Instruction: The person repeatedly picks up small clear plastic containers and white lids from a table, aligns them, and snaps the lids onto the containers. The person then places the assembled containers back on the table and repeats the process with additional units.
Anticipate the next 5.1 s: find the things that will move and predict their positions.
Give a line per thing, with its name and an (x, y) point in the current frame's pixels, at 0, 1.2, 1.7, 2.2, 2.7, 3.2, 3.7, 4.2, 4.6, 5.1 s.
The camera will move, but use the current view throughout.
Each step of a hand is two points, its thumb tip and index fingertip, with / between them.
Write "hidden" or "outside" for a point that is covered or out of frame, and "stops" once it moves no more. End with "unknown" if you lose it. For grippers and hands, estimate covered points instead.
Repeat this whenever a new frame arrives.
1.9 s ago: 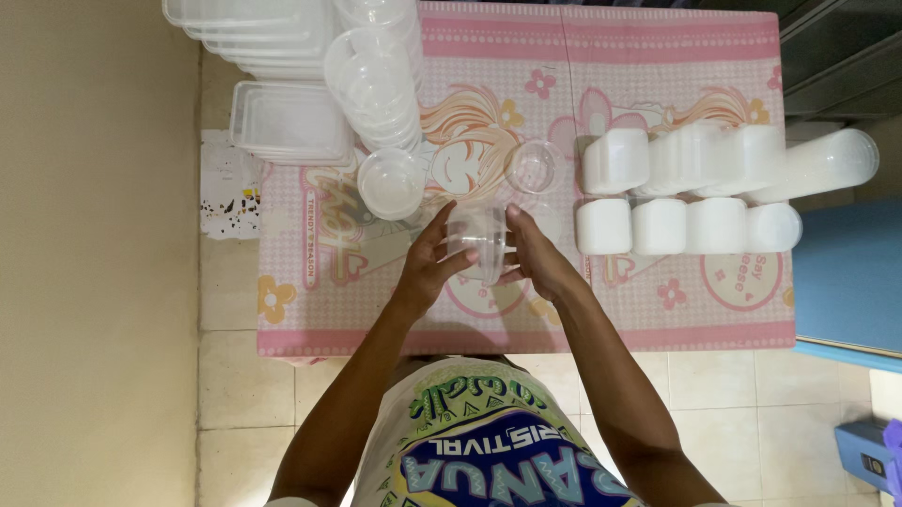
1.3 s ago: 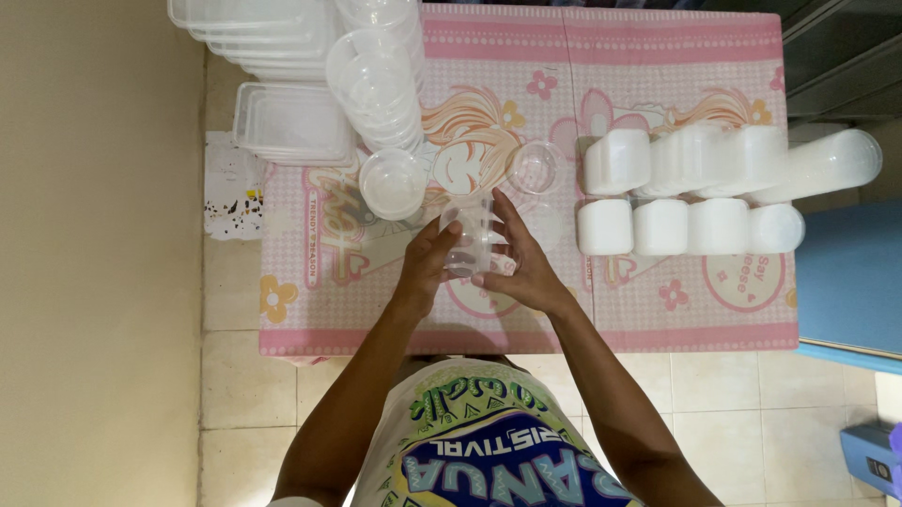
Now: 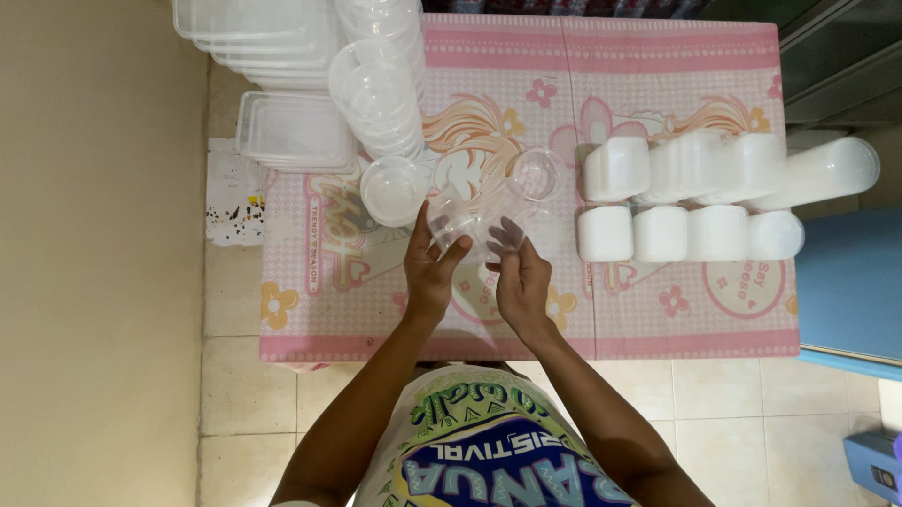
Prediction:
small clear round plastic container: (454, 225) (461, 253) (467, 245) (490, 239) (544, 176) (546, 170) (544, 166) (538, 171) stops
round translucent white lid: (498, 241) (534, 230) stops
small clear round plastic container: (395, 194) (395, 194) (395, 194) (395, 194) (395, 194) (395, 194) (395, 194) (399, 192) (408, 192) (442, 237)
round translucent white lid: (393, 189) (393, 189) (393, 189) (393, 189) (393, 189) (393, 189) (393, 189) (398, 189) (406, 188) (460, 236)
left hand: (468, 240)/(431, 200) (418, 242)/(456, 243) (424, 234)/(465, 239) (453, 233)/(450, 222) (440, 241)/(443, 236) (415, 244)/(420, 247) (416, 245)/(420, 245) (374, 204)/(358, 199) (387, 199)/(379, 196) (427, 242)/(411, 208)
right hand: (512, 248)/(505, 218) (552, 244)/(560, 235) (538, 232)/(531, 225) (513, 241)/(505, 231) (568, 181)/(563, 187) (566, 178)/(573, 173) (553, 176)/(569, 162) (441, 179)/(446, 170) (436, 179)/(437, 181) (473, 230)/(457, 232)

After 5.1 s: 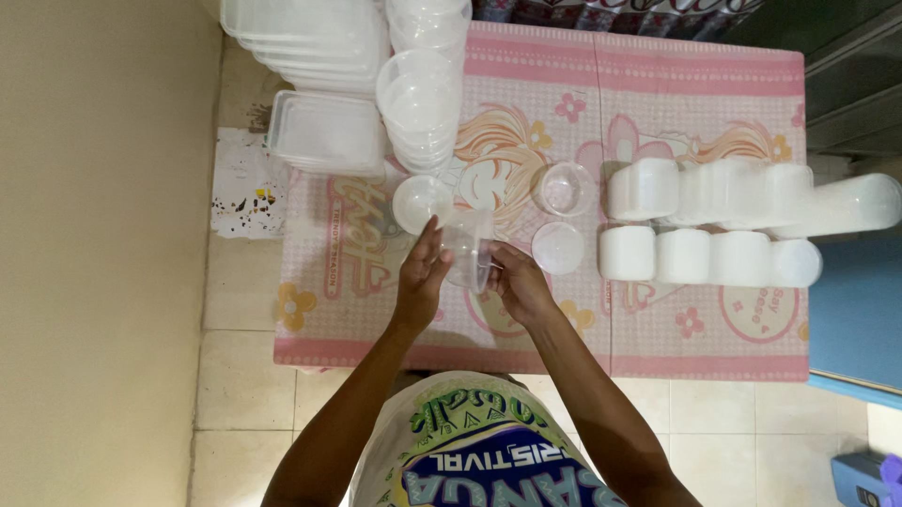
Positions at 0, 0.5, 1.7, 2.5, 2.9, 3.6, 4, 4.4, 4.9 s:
small clear round plastic container: (464, 249) (473, 260) (485, 262) (489, 252) (484, 255) (478, 256) stops
round translucent white lid: (483, 251) (492, 262) (504, 267) (513, 255) (509, 257) (504, 255) stops
left hand: (449, 253)/(434, 218) (463, 263)/(453, 226) (483, 272)/(468, 227) (492, 272)/(464, 214) (492, 294)/(467, 219) (495, 283)/(464, 222) (492, 283)/(478, 222) (485, 283)/(466, 220) (489, 280)/(469, 227)
right hand: (493, 243)/(477, 245) (504, 250)/(498, 232) (503, 290)/(499, 217) (492, 287)/(517, 212) (495, 293)/(514, 209) (496, 279)/(512, 207) (503, 281)/(503, 209) (498, 278)/(503, 215) (492, 273)/(510, 212)

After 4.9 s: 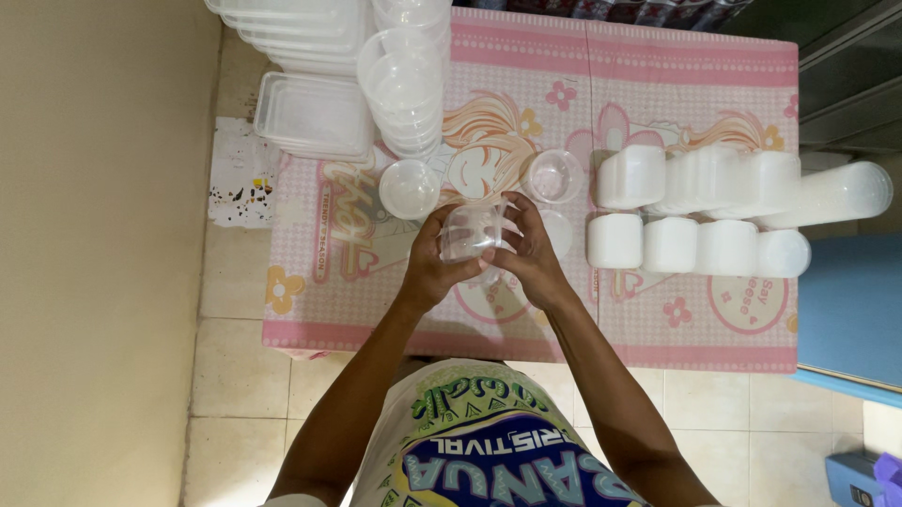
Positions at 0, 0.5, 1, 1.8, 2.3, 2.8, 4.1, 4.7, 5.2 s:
left hand: (484, 261)/(464, 209) (488, 279)/(469, 210) (481, 271)/(459, 203) (475, 252)/(448, 199) (471, 249)/(448, 197) (474, 249)/(451, 193) (466, 220)/(461, 207) (446, 208)/(456, 207) (465, 239)/(449, 208)
right hand: (487, 254)/(505, 194) (509, 233)/(495, 205) (507, 230)/(496, 201) (487, 245)/(481, 207) (496, 238)/(483, 214) (498, 234)/(501, 209) (496, 235)/(488, 212) (496, 230)/(495, 201) (505, 225)/(506, 213)

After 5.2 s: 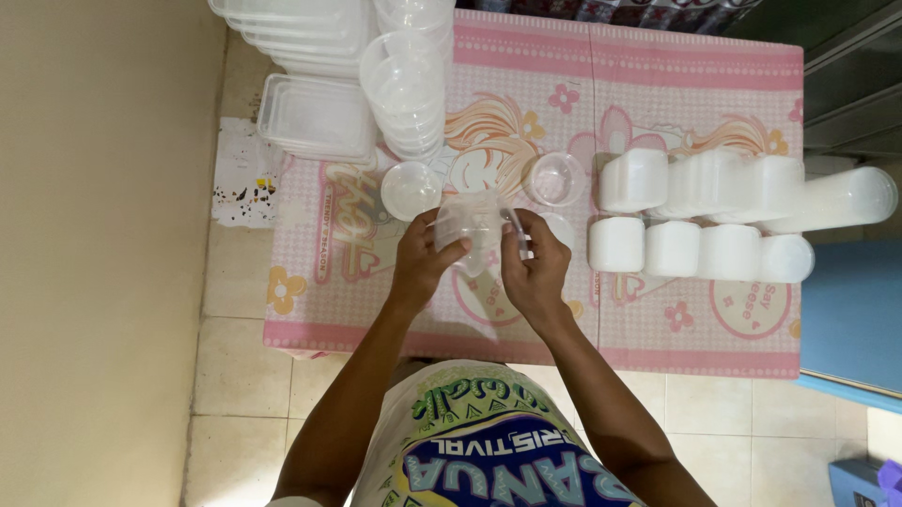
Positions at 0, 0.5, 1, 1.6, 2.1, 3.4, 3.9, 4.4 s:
small clear round plastic container: (467, 231) (448, 237) (466, 251) (494, 236) (501, 228) (564, 182) stops
round translucent white lid: (505, 232) (515, 234) (547, 252) (546, 243) (544, 241) (552, 238) stops
left hand: (467, 241)/(452, 210) (411, 234)/(425, 226) (428, 249)/(437, 245) (458, 237)/(462, 233) (466, 228)/(467, 226) (435, 247)/(435, 243) (427, 242)/(428, 238) (388, 216)/(372, 208)
right hand: (507, 227)/(508, 215) (536, 223)/(536, 210) (572, 258)/(571, 248) (560, 257)/(564, 250) (557, 257)/(573, 252) (579, 194)/(598, 181) (573, 190)/(598, 174) (461, 195)/(465, 184)

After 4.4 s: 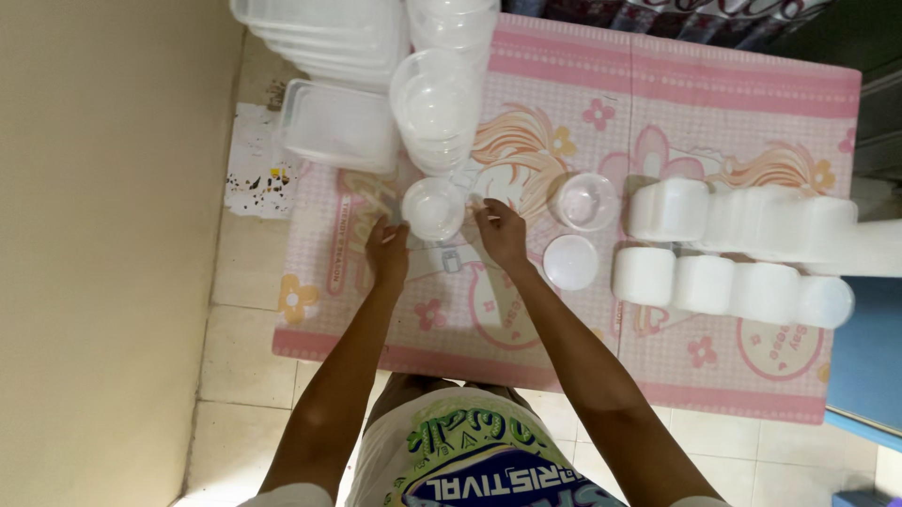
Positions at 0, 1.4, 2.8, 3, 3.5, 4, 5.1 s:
small clear round plastic container: (433, 210) (467, 262) (478, 285) (478, 290) (475, 281) (480, 278) (479, 275)
round translucent white lid: (433, 207) (487, 264) (498, 292) (499, 296) (497, 285) (504, 285) (501, 278)
left hand: (405, 227)/(389, 217) (481, 286)/(450, 232) (483, 298)/(470, 234) (482, 296)/(472, 237) (473, 261)/(482, 244) (483, 293)/(465, 228) (476, 259)/(469, 246)
right hand: (480, 212)/(486, 201) (482, 283)/(493, 233) (494, 312)/(498, 230) (500, 315)/(498, 234) (481, 322)/(503, 230) (505, 306)/(502, 236) (487, 309)/(507, 220)

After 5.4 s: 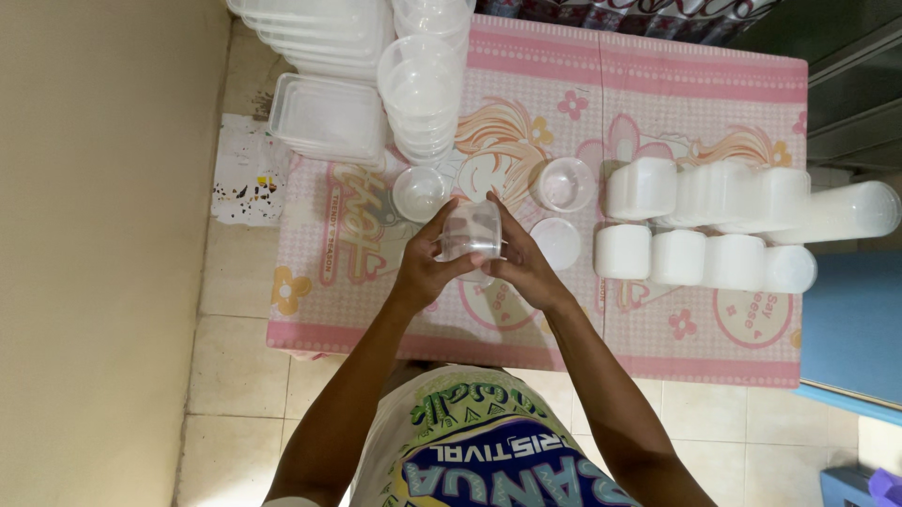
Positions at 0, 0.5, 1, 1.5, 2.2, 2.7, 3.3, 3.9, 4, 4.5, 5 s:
small clear round plastic container: (471, 235) (465, 237) (460, 236) (473, 228) (469, 231) (468, 233) (458, 227) (458, 229) (452, 229) (437, 256) (444, 272)
round translucent white lid: (495, 239) (486, 241) (485, 240) (497, 229) (495, 233) (493, 237) (482, 237) (507, 236) (521, 241) (498, 250) (519, 271)
left hand: (479, 259)/(458, 201) (475, 252)/(454, 202) (470, 241)/(444, 195) (478, 242)/(452, 193) (485, 261)/(456, 196) (484, 263)/(456, 196) (473, 252)/(440, 192) (473, 253)/(434, 190) (464, 250)/(427, 188) (399, 246)/(438, 241) (411, 256)/(445, 260)
right hand: (486, 269)/(490, 192) (484, 264)/(476, 211) (492, 254)/(478, 218) (484, 267)/(503, 188) (483, 278)/(500, 186) (498, 264)/(496, 187) (507, 249)/(482, 228) (525, 231)/(518, 216) (535, 233)/(526, 220) (527, 261)/(522, 246) (544, 283)/(544, 270)

